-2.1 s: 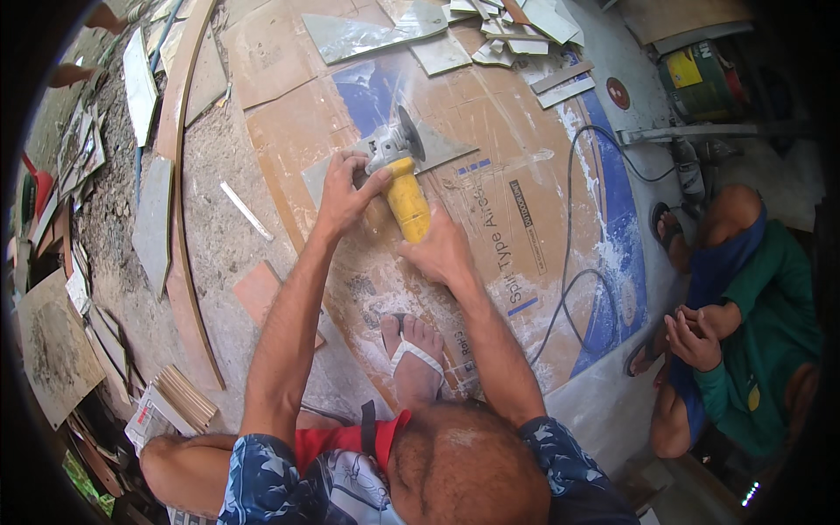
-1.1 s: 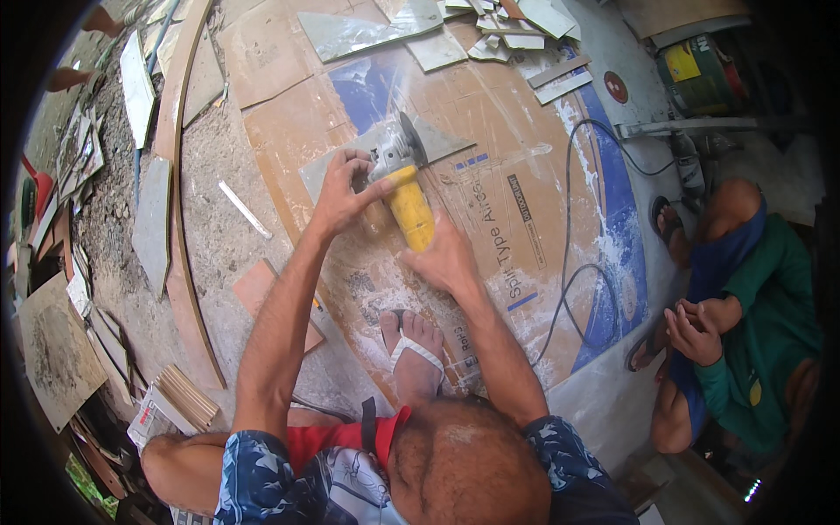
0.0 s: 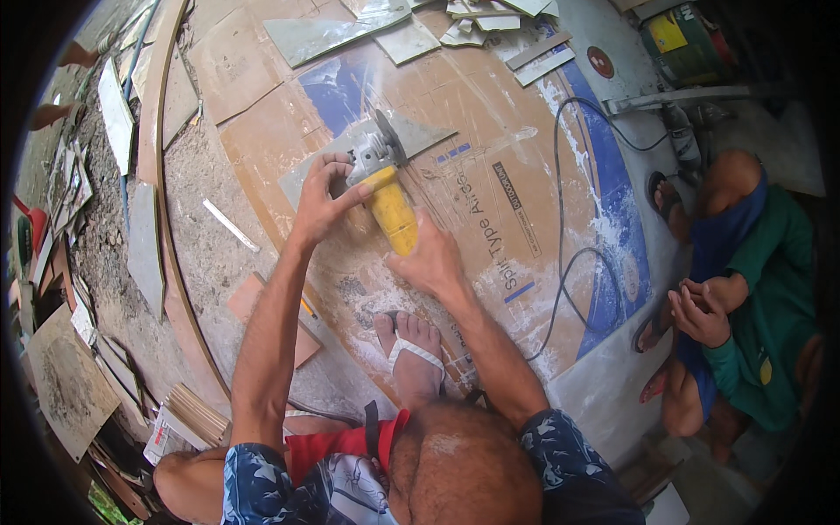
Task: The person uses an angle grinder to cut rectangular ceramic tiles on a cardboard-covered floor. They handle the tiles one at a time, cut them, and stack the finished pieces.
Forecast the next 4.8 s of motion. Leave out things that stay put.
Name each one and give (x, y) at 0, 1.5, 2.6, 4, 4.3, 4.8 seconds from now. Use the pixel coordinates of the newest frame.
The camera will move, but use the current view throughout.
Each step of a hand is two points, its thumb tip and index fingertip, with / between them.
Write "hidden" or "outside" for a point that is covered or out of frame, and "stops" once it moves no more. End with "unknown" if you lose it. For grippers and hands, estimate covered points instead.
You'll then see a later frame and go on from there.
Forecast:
yellow angle grinder: (386, 193) (408, 188) (491, 173) (493, 163) (484, 163) (449, 177)
small rectangular grey tile: (331, 160) (332, 170) (357, 158) (179, 432) (176, 439) (187, 449)
left hand: (368, 190)/(354, 177) (384, 200)/(352, 163) (390, 184)/(351, 142) (202, 416)/(176, 435) (186, 400)/(147, 420) (268, 267)/(260, 229)
right hand: (396, 254)/(415, 215) (411, 250)/(435, 216) (483, 221)/(512, 186) (485, 213)/(509, 182) (472, 212)/(502, 181) (436, 229)/(470, 195)

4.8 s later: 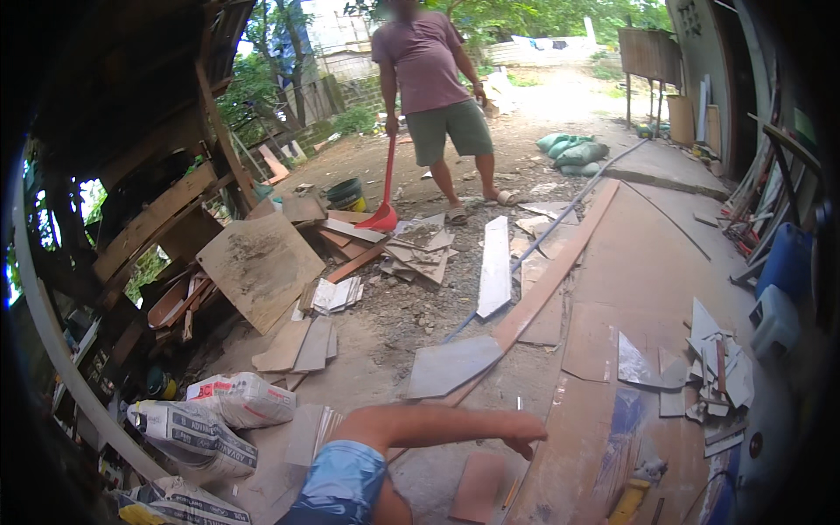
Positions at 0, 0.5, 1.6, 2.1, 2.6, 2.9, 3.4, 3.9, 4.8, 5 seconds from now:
yellow angle grinder: (634, 493) (647, 489) (686, 485) (673, 464) (663, 466) (676, 485) stops
left hand: (519, 460)/(533, 440) (474, 393)/(484, 373) (454, 353)/(449, 345) unknown
right hand: (597, 521)/(629, 514) (618, 513)/(647, 507) (655, 517)/(675, 510) (634, 512)/(648, 499) outside (639, 524)/(669, 521) (638, 460)/(655, 438) (611, 465)/(615, 465) outside outside

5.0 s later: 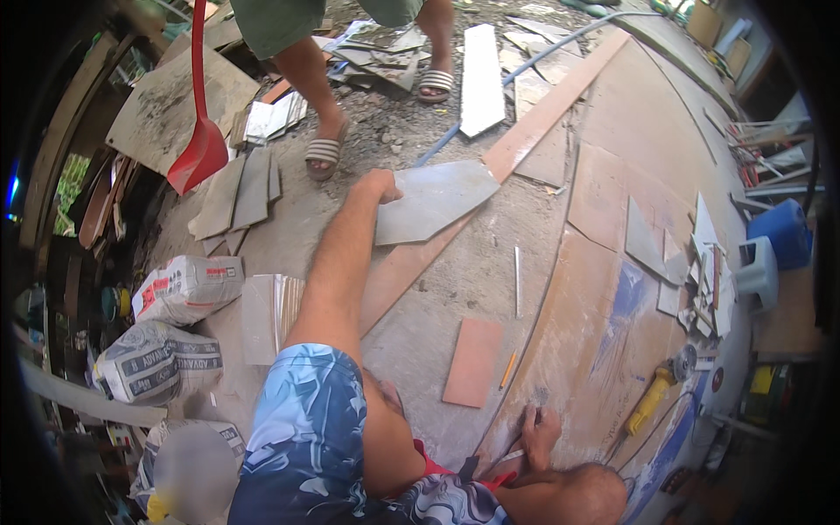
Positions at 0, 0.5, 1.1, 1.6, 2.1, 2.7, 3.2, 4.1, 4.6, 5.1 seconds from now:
large grey five-sided tile: (430, 199) (419, 193) (434, 186) (488, 198) (549, 318) (558, 349) (554, 341) (574, 334) stops
left hand: (399, 204)/(385, 194) (386, 207)/(369, 210) (378, 178)/(371, 198) (439, 133)/(420, 143) (562, 234)/(541, 230) (563, 396)/(590, 371) (575, 268)/(593, 241) (532, 281)/(530, 259) (539, 300)/(540, 283) (585, 264)/(588, 254)
right hand: (530, 407)/(534, 417) (524, 403)/(527, 412) (529, 405)/(533, 415) (537, 398)/(543, 402) (576, 356)/(565, 349) (575, 379)/(561, 375) (565, 366)/(551, 369) (584, 405)/(589, 400) (589, 397)/(591, 402) (572, 389)/(573, 383)

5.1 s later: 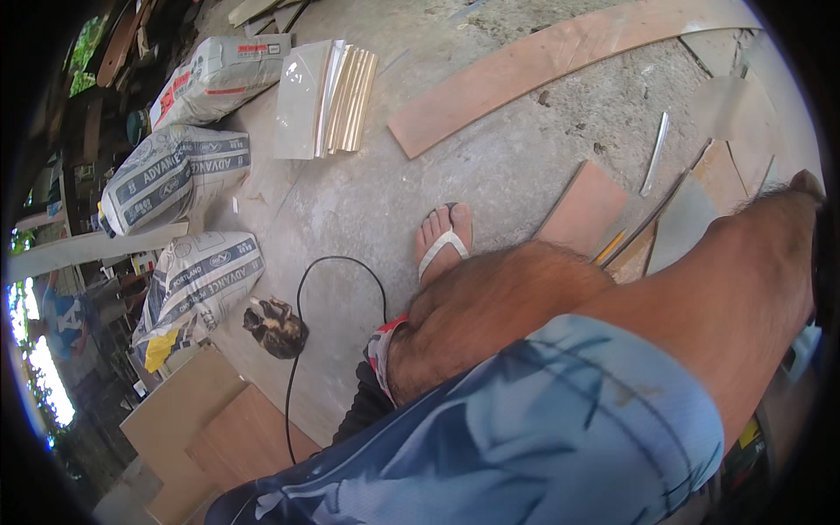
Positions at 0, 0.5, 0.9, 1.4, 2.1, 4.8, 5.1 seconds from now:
left hand: (717, 180)/(722, 171) (691, 133)/(699, 119) (625, 111)/(646, 103) (643, 172)/(659, 140) (678, 151)/(683, 127) (518, 60)/(504, 56) (368, 55)/(362, 57)
right hand: (645, 303)/(645, 294) (648, 302)/(657, 294) (635, 307)/(632, 308) (638, 311)/(634, 310) (611, 316)/(664, 310) (605, 286)/(652, 287) (605, 295)/(656, 300)

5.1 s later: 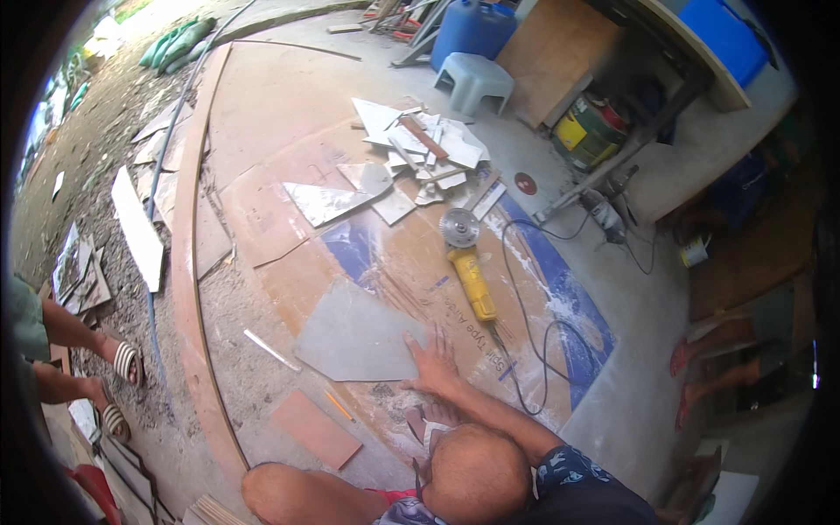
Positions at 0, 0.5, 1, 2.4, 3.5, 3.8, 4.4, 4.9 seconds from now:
glossy pointed notched tile offcut: (331, 201) (331, 201) (331, 201) (331, 201) (326, 183) (345, 167) (341, 176) (341, 176)
left hand: (214, 499)/(217, 500) outside outside (220, 515)/(213, 519) outside outside outside outside
right hand: (400, 386)/(407, 331) (386, 208)/(410, 199) (395, 389)/(371, 324) (357, 224)/(358, 230) (339, 193)/(351, 195) (338, 173)/(335, 174) (404, 337)/(410, 312) (420, 345)/(427, 307)

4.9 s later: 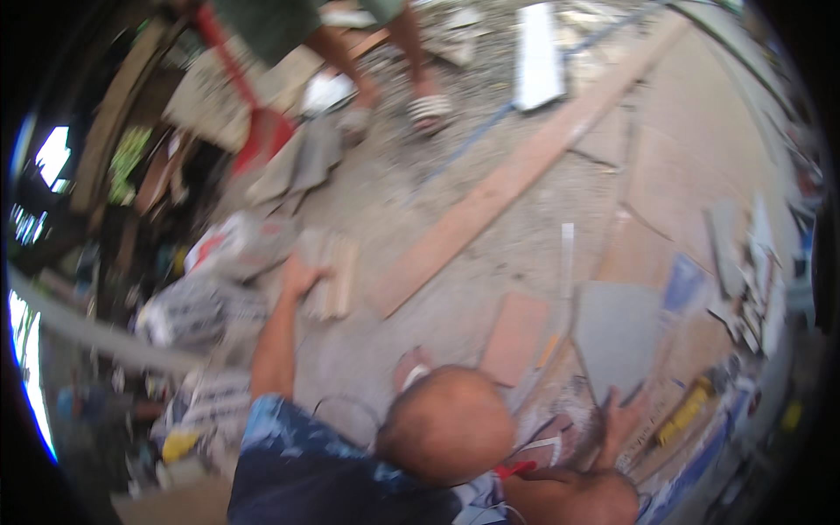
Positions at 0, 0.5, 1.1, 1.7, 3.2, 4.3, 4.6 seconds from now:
bunch of cut rectangular tiles: (315, 269) (316, 277) (321, 276) (317, 276) (627, 301) (620, 326) (623, 324)
left hand: (332, 271)/(304, 246) (329, 275)/(305, 250) (333, 280)/(293, 253) (333, 282)/(294, 257) (624, 329)/(603, 265) (596, 334)/(612, 302) (594, 324)/(612, 293)
right hand: (613, 392)/(647, 382) (627, 389)/(659, 384) (623, 388)/(655, 384) (610, 390)/(651, 374) (608, 318)/(631, 319) (598, 333)/(634, 320) (599, 332)/(625, 322)

